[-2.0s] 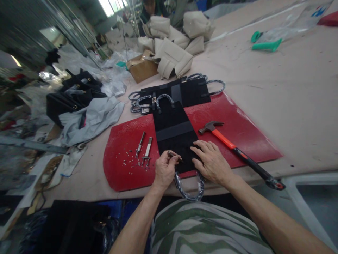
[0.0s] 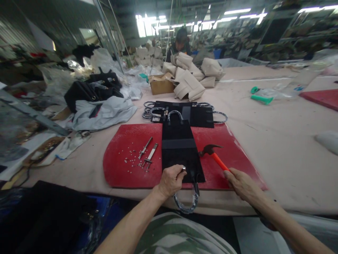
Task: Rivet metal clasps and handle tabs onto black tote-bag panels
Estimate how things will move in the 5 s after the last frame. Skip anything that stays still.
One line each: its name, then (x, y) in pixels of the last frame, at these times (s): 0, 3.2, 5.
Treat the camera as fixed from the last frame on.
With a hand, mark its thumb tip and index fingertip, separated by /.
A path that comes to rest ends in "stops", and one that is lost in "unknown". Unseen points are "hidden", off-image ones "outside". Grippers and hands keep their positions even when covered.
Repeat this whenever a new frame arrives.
claw hammer with orange and black handle: (233, 179) (227, 168) (227, 168)
thin metal rod punch: (184, 169) (139, 151) (139, 151)
left hand: (183, 172)/(185, 174) (98, 150)/(99, 149) (152, 113)/(150, 115)
right hand: (226, 170)/(230, 179) (200, 163)/(201, 157) unknown

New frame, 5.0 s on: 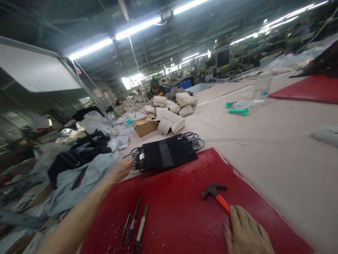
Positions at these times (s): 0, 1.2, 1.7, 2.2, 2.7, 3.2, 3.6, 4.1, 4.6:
black tote-bag panel with handles and silver clasp: (166, 153) (174, 200) (174, 199) (177, 195) stops
wide flat two-prong metal punch: (141, 230) (141, 230) (141, 230) (141, 230) (141, 221) (139, 222) (144, 232) (149, 242) (153, 249)
left hand: (133, 166)/(132, 169) outside outside unknown

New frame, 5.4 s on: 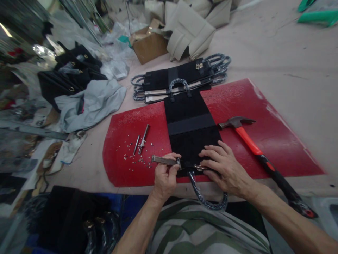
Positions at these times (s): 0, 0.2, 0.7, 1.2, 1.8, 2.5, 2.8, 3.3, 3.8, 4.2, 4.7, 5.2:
wide flat two-prong metal punch: (166, 161) (161, 159) (163, 161) (165, 162) (169, 164) (169, 161) (167, 161) (172, 165) (170, 167) (169, 168) (171, 167) (169, 165)
right hand: (204, 169)/(200, 166) (206, 170)/(198, 170) (209, 170)/(199, 169) (207, 170)/(198, 170) (206, 170)/(198, 170) (207, 163)/(199, 161) (206, 161)/(199, 159) (204, 165)/(200, 160) stops

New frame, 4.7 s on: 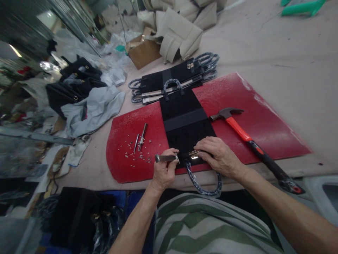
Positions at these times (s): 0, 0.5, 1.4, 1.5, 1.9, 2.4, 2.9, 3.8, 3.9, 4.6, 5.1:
claw hammer with orange and black handle: (250, 141) (250, 141) (250, 141) (250, 141) (250, 141) (250, 141) (253, 148) (251, 176) (268, 145) (268, 138) (268, 138)
black tote-bag panel with handles and silver clasp: (185, 121) (185, 121) (185, 121) (185, 121) (185, 121) (185, 121) (185, 121) (185, 121) (185, 121) (184, 122) (177, 124)
wide flat two-prong metal punch: (167, 158) (165, 156) (166, 159) (167, 159) (171, 154) (174, 151) (177, 149) (179, 156) (177, 151) (176, 161) (157, 154)
left hand: (176, 159)/(177, 156) (174, 158)/(176, 156) (175, 160)/(177, 157) (175, 159)/(177, 157) (177, 158)/(179, 154) (177, 158)/(180, 153) (178, 158)/(181, 153) (179, 158)/(182, 156) (179, 159)/(182, 154) (178, 161)/(182, 157) (166, 157)/(168, 153)
right hand: (198, 152)/(193, 150) (198, 152)/(194, 150) (198, 154)/(195, 152) (198, 154)/(195, 154) (199, 154)/(195, 153) (232, 145)/(226, 141) (242, 152)/(245, 150) (242, 189)/(252, 188) (250, 156)/(262, 165) (223, 154)/(220, 146) (211, 158)/(211, 152)

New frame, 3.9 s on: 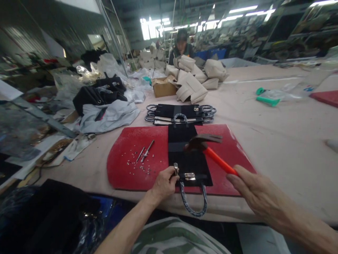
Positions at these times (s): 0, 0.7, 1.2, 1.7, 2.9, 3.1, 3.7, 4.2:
wide flat two-prong metal punch: (176, 169) (174, 178) (160, 168) (179, 167) (185, 170) (185, 170) (186, 169) (188, 171)
left hand: (176, 177)/(179, 173) (175, 178)/(179, 175) (167, 172)/(168, 169) (185, 173)/(186, 171) (192, 174)/(194, 171) stops
right hand: (227, 178)/(233, 187) (210, 182)/(209, 176) (201, 183)/(202, 178) (201, 185)/(198, 180) (202, 184)/(198, 180) (202, 185)/(198, 180) (203, 186)/(200, 183) (206, 188)/(201, 186)

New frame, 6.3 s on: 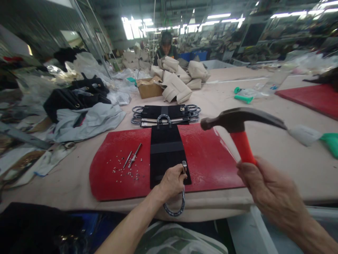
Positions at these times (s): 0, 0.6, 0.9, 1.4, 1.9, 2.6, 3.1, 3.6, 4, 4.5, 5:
claw hammer with orange and black handle: (255, 176) (243, 185) (229, 178) (224, 174) stops
wide flat two-prong metal punch: (184, 167) (186, 169) (184, 169) (162, 160) (142, 165) (139, 168) stops
narrow two-prong metal punch: (135, 155) (135, 155) (135, 155) (135, 155) (135, 155) (135, 155) (135, 155) (135, 155) (135, 152) (142, 156) (154, 166)
left hand: (184, 175)/(188, 173) (184, 176)/(188, 174) (184, 176)/(187, 173) (171, 164)/(171, 165) (142, 173)/(140, 173) (150, 183)/(158, 186) (145, 179)/(153, 174) (125, 157)/(124, 159) (136, 157)/(133, 158) (148, 158)/(143, 155) (161, 170)/(158, 166)
right hand: (236, 166)/(237, 176) (230, 181)/(236, 190) (222, 170)/(223, 177) (189, 178)/(184, 170) (185, 177)/(182, 175) (186, 179)/(183, 187) (177, 182)/(176, 176) stops

